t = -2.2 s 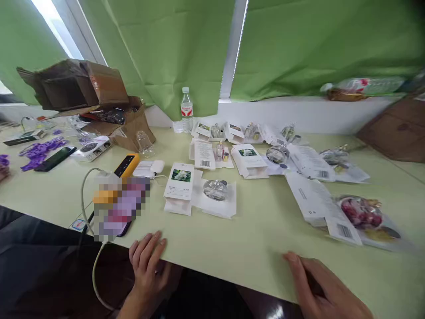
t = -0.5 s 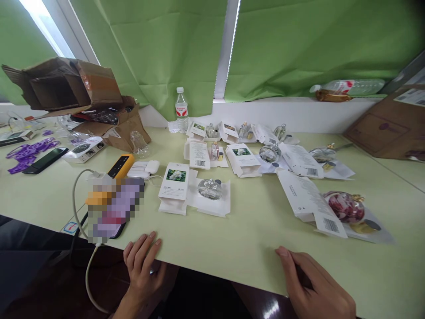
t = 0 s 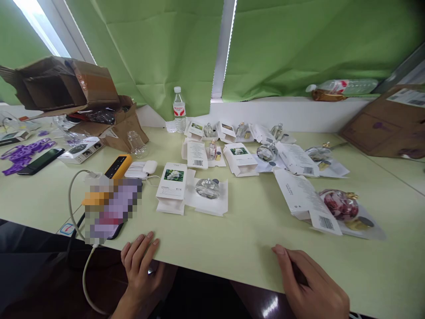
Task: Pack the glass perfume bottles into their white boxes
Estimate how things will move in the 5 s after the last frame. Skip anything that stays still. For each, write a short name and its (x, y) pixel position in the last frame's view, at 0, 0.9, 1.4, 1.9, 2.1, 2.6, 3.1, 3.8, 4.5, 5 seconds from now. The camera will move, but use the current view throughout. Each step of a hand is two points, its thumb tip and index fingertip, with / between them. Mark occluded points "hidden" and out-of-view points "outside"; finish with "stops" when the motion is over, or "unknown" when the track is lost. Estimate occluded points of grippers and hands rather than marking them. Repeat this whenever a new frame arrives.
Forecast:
left hand: (159, 252)/(159, 243) (160, 252)/(159, 243) (160, 252)/(159, 243) (159, 252)/(159, 243) (159, 252)/(159, 243) (159, 252)/(158, 243) (160, 252)/(159, 243) (160, 252)/(157, 242) (166, 232)/(163, 215) (183, 199)/(169, 182)

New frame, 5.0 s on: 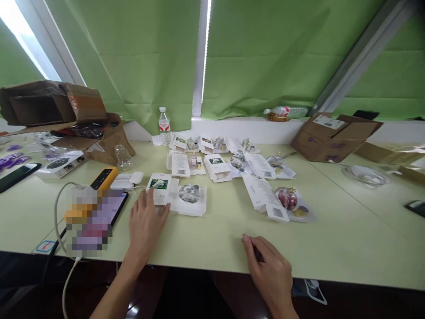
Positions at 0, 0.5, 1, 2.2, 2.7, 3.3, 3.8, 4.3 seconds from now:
white perfume box with flower picture: (158, 190) (180, 192) (230, 204) (230, 174) (232, 176) (226, 174) stops
left hand: (168, 204)/(155, 189) (192, 217)/(171, 190) (243, 238)/(222, 206) (230, 180)/(225, 174) (231, 184)/(226, 178) (227, 183)/(219, 181) (224, 181)/(217, 178) (223, 182)/(217, 179)
right hand: (247, 242)/(246, 245) (247, 241)/(245, 248) (246, 220)/(236, 204) (243, 181)/(233, 173) (245, 184)/(235, 175) (245, 185)/(234, 173) (255, 190)/(255, 201) (238, 214)/(232, 221)

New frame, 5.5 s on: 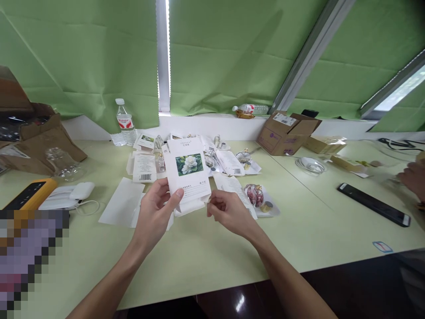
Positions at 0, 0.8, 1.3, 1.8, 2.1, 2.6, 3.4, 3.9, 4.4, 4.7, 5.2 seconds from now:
white perfume box with flower picture: (189, 173) (195, 176) (208, 186) (200, 200) (201, 201) (206, 204) (210, 201) (203, 198) (206, 199) (206, 193) (203, 189)
left hand: (183, 190)/(180, 180) (190, 200)/(183, 184) (204, 220)/(200, 195) (190, 199)/(187, 183) (192, 199)/(189, 186) (192, 201)/(178, 171) (190, 201)/(190, 180) (190, 198)/(174, 169) (197, 208)/(198, 185) (193, 202)/(190, 184) (193, 200)/(195, 186)
right hand: (208, 205)/(206, 208) (215, 190)/(209, 180) (208, 199)/(200, 194) (215, 193)/(202, 182) (214, 190)/(204, 176) (217, 184)/(210, 174) (222, 181)/(209, 176) (214, 188)/(209, 172) (204, 208)/(195, 197) (212, 192)/(206, 189) (219, 182)/(207, 189)

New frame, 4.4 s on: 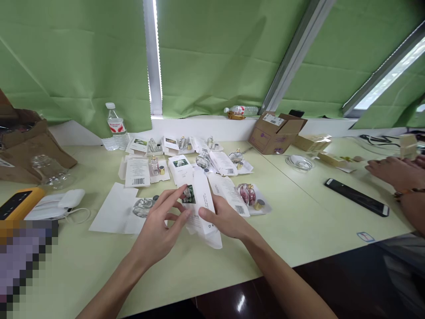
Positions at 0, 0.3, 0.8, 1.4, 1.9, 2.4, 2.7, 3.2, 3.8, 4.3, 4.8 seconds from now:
white perfume box with flower picture: (198, 200) (198, 195) (195, 190) (189, 190) (186, 190) (193, 190) (184, 190) (183, 190) (184, 190) (185, 190) (194, 191)
left hand: (189, 210)/(190, 187) (185, 205)/(182, 187) (185, 202)/(187, 188) (179, 198)/(181, 188) (172, 193)/(175, 183) (189, 214)/(184, 184) (180, 202)/(176, 181) (181, 203)/(176, 181) (178, 204)/(175, 180) (182, 206)/(178, 179) (196, 233)/(182, 182)
right hand: (196, 209)/(187, 199) (204, 193)/(198, 191) (210, 184)/(198, 191) (203, 195)/(195, 179) (198, 213)/(194, 181) (203, 202)/(199, 178) (199, 218)/(194, 176) (195, 234)/(194, 176) (196, 233)/(194, 177) (198, 212)/(194, 178) (203, 200)/(200, 177)

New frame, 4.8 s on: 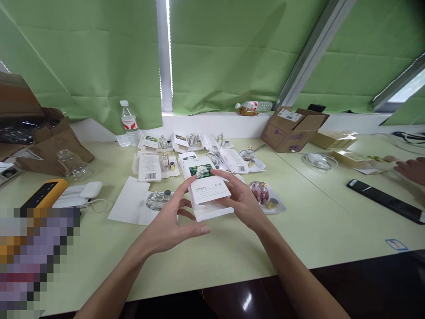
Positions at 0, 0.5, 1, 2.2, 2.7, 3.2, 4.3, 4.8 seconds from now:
white perfume box with flower picture: (207, 186) (199, 186) (198, 184) (199, 182) (198, 182) (197, 184) stops
left hand: (209, 227)/(194, 177) (201, 210)/(191, 174) (199, 204)/(191, 178) (195, 200)/(192, 175) (196, 201)/(191, 176) (195, 199)/(196, 181) (202, 209)/(195, 176) (199, 205)/(192, 175)
right hand: (215, 196)/(212, 173) (219, 197)/(209, 169) (212, 204)/(207, 175) (213, 204)/(207, 176) (212, 207)/(204, 177) (211, 207)/(201, 182) (209, 206)/(200, 182) (211, 211)/(203, 179)

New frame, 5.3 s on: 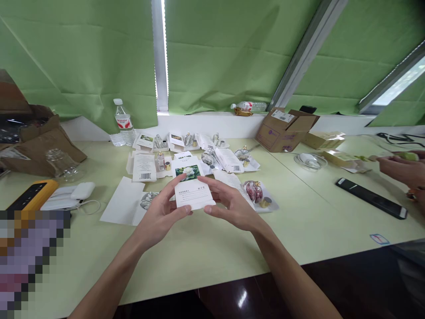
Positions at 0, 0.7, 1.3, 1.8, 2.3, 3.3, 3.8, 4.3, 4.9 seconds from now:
white perfume box with flower picture: (191, 184) (190, 184) (191, 184) (191, 183) (195, 181) (203, 190) (196, 193) (201, 204) (199, 206)
left hand: (192, 205)/(187, 173) (194, 209)/(187, 174) (194, 209)/(186, 176) (195, 207)/(187, 177) (194, 205)/(191, 180) (193, 202)/(194, 182) (189, 199)/(177, 173) (189, 200)/(180, 178) (184, 199)/(187, 190)
right hand: (206, 211)/(199, 178) (205, 210)/(199, 179) (205, 208)/(199, 182) (205, 207)/(199, 183) (206, 199)/(201, 180) (201, 206)/(197, 181) (207, 200)/(201, 176) (208, 191)/(209, 171) (209, 190)/(209, 171)

